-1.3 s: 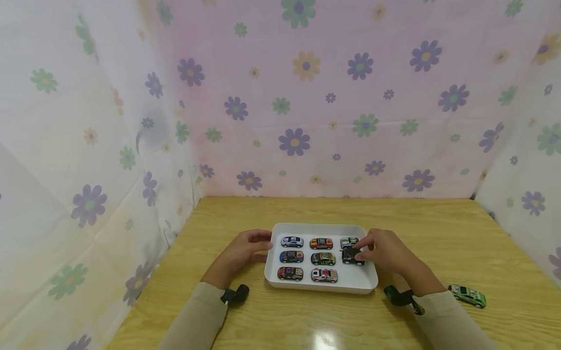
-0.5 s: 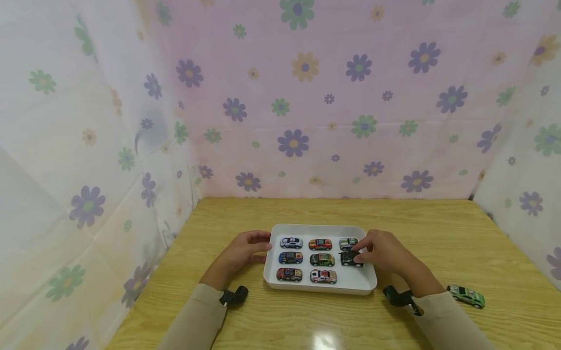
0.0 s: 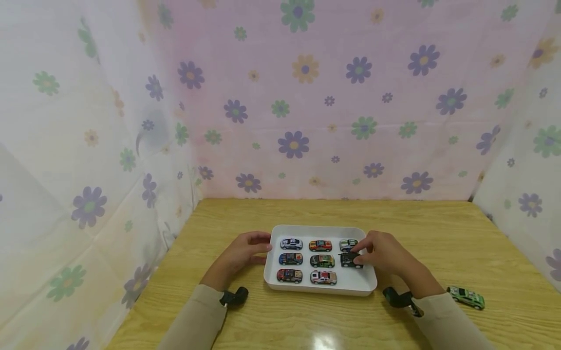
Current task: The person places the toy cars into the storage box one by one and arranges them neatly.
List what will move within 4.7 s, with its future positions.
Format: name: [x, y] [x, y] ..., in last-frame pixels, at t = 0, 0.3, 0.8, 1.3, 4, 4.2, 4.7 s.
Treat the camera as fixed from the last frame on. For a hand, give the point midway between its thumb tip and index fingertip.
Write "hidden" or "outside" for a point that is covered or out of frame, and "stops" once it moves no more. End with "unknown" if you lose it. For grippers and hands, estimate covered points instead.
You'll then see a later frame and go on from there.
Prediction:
right hand: [347, 256] [348, 257] [355, 254] [374, 256] unknown

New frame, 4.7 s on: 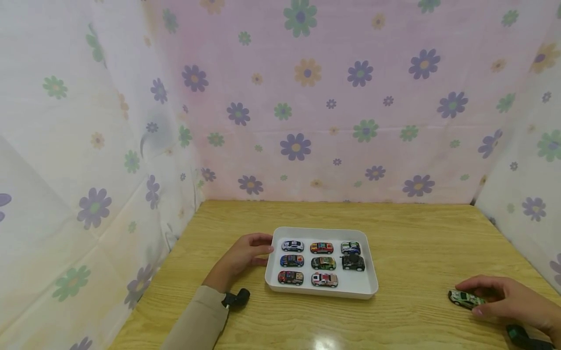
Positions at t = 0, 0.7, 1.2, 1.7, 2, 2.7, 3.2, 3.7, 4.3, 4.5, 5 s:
green and white toy car: hidden [467, 299] [463, 294] [450, 283] [441, 278] [420, 265] [409, 258] [398, 260] [388, 262] [385, 263] [380, 264]

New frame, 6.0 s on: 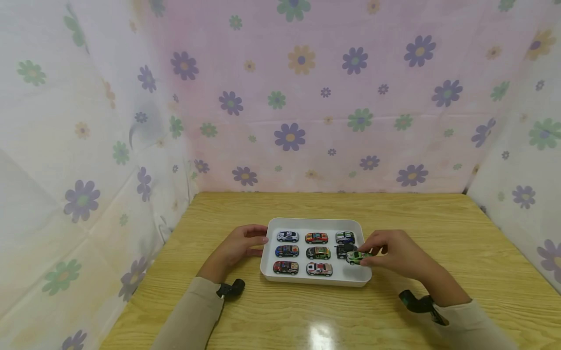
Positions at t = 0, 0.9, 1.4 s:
green and white toy car: [359, 258] [351, 265] [350, 269]
right hand: [352, 258] [346, 264] [345, 267]

